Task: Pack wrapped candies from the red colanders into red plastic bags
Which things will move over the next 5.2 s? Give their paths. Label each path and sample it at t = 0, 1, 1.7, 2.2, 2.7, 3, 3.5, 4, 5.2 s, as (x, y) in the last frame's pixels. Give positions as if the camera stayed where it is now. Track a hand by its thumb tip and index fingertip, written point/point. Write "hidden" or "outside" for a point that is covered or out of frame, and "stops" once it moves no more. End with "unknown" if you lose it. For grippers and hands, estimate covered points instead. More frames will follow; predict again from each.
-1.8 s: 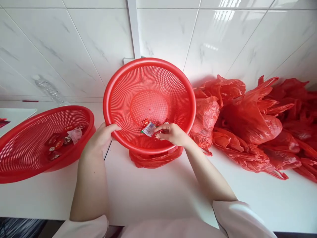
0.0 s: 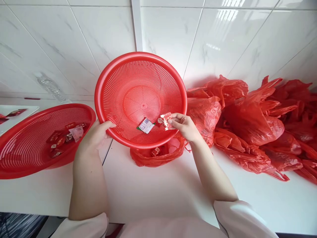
red plastic colander: (141, 100) (156, 106) (147, 105) (149, 105) (143, 99) (150, 102) (131, 91) (158, 97) (170, 94)
white and green candy packet: (146, 126) (146, 126) (146, 126) (146, 126) (146, 126) (146, 126) (146, 126) (164, 121) hidden
red candy with round white logo: (160, 121) (160, 121) (160, 121) (156, 136) hidden hidden hidden hidden hidden
left hand: (117, 123)/(117, 120) (124, 127)/(124, 124) (117, 124)/(117, 120) (120, 125)/(120, 120) (117, 123)/(116, 119) (122, 124)/(122, 123) (113, 119)/(113, 113) (127, 125)/(127, 123) (129, 130)/(126, 128)
right hand: (169, 121)/(166, 118) (163, 130)/(162, 126) (166, 146)/(160, 139) (163, 133)/(160, 136) (154, 140)/(149, 131) (157, 133)/(154, 134) (158, 134)/(156, 134) (163, 128)/(162, 119) (162, 132)/(157, 129)

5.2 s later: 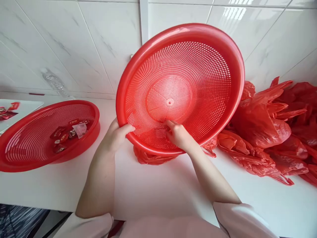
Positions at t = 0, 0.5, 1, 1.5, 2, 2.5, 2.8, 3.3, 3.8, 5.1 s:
red plastic colander: (177, 93) (140, 80) (141, 69) (183, 51) (177, 49) (24, 168) (28, 164) (41, 138) (43, 136) (43, 136)
red plastic colander: (50, 135) (50, 135) (50, 135) (45, 136) (113, 111) (135, 111) stops
red plastic bag: (154, 157) (154, 157) (154, 157) (154, 157) (154, 157) (154, 157) (154, 157) (154, 157) (154, 157) (172, 142)
left hand: (135, 128)/(131, 125) (119, 118)/(114, 115) (114, 115)/(118, 110) (102, 127)/(96, 120) (120, 132)/(133, 121) (144, 130)/(149, 125) (143, 131)/(151, 124) (147, 132)/(151, 125) (151, 147)/(141, 145) (128, 114)/(133, 124)
right hand: (166, 131)/(161, 128) (166, 133)/(155, 132) (169, 125)/(171, 115) (202, 113)/(211, 105) (200, 116)/(209, 108) (93, 172)/(97, 153) (75, 169)/(87, 156) (81, 168)/(66, 151) (172, 123)/(176, 115) (208, 110)/(210, 107)

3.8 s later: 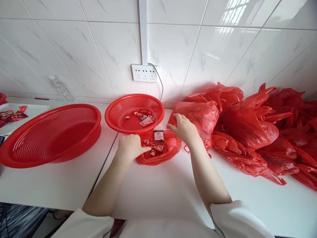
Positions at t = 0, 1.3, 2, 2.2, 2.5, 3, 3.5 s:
red plastic bag: (159, 148) (162, 137) (157, 146) (155, 147) (151, 147) (159, 145) (161, 140)
left hand: (150, 147)/(140, 145) (129, 114)/(132, 124) (159, 129)/(162, 136) (155, 124)/(162, 136) (148, 119)/(159, 124) (158, 131)/(162, 136) (143, 126)/(151, 122)
right hand: (168, 124)/(173, 117) (197, 111)/(199, 109) (161, 136)/(152, 130) (167, 128)/(161, 126) (173, 132)/(170, 131) (160, 122)/(152, 125) (184, 120)/(175, 116)

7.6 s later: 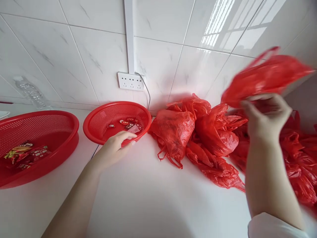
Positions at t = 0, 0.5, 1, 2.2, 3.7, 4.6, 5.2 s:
red plastic colander: (117, 123) (117, 123) (117, 123) (117, 123) (122, 121) (127, 119) (127, 116)
red plastic bag: (265, 78) (150, 164) (154, 138) (140, 174) (136, 176) stops
pink candy packet: (133, 130) (133, 130) (133, 130) (133, 130) (133, 130) (142, 140) (137, 172)
left hand: (135, 141)/(138, 138) (142, 146)/(152, 131) (136, 143)/(124, 152) (116, 181)/(137, 163) (119, 149)/(120, 148) (125, 155)/(128, 151) (124, 155)/(129, 149)
right hand: (242, 104)/(251, 100) (165, 151)/(168, 133) (191, 139)/(187, 132) (164, 175)/(152, 160) (148, 150)/(144, 144) (143, 139)/(139, 142) (138, 162)/(138, 158)

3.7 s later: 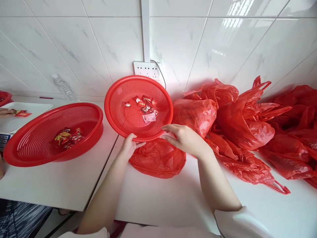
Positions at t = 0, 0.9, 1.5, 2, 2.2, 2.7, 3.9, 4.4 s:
red plastic colander: (139, 108) (143, 106) (143, 104) (152, 104) (147, 105) (148, 102) (151, 104) (151, 104)
pink candy packet: (149, 117) (157, 126) (152, 152) stops
small orange-red wrapped candy: hidden hidden (146, 127) (150, 129) (152, 130) (157, 133) (158, 150) (158, 150)
left hand: (137, 135)/(137, 134) (142, 140)/(145, 137) (142, 140)/(145, 135) (146, 143)/(149, 136) (144, 141)/(146, 135) (143, 142)/(146, 139) (146, 142)/(149, 136) (145, 143)/(148, 136)
right hand: (166, 136)/(160, 129) (159, 125)/(155, 129) (155, 146)/(155, 143) (153, 137)/(147, 134) (156, 131)/(155, 127) (161, 132)/(160, 133) (154, 136)/(150, 133) (152, 136)/(147, 134)

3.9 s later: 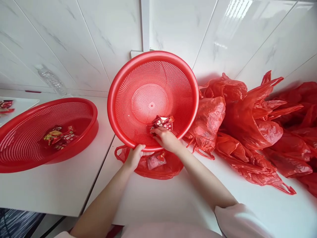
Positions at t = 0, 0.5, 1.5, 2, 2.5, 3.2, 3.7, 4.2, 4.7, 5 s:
red plastic colander: (153, 102) (152, 101) (154, 101) (142, 98) (148, 97) (147, 100) (140, 98) (153, 97) (142, 96) (155, 100)
red candy with round white logo: (151, 128) (151, 128) (156, 133) (158, 135) (156, 160) stops
dark brown candy packet: hidden hidden hidden (155, 126) (155, 126) (160, 139) (152, 154) (143, 171) stops
red candy with white dots: (168, 125) (168, 125) (168, 125) (168, 125) (168, 125) (168, 125) (168, 125) (160, 134) (158, 146) (165, 165)
red and gold wrapped candy: hidden hidden hidden hidden hidden (153, 123) (153, 123) (153, 123) (153, 123) (156, 134)
left hand: (147, 144)/(150, 136) (145, 144)/(149, 136) (146, 144)/(148, 135) (141, 141)/(143, 135) (143, 143)/(146, 138) (143, 143)/(146, 137) (140, 141)/(142, 142) (142, 144)/(143, 145) (139, 142)/(141, 143) (145, 145)/(149, 143)
right hand: (155, 136)/(150, 132) (154, 136)/(148, 134) (149, 141)/(147, 132) (157, 135)/(153, 129) (157, 133)/(154, 128) (157, 134)/(153, 130) (156, 134)/(152, 133) (156, 138)/(153, 132) (158, 142)/(152, 139) (156, 136)/(152, 131)

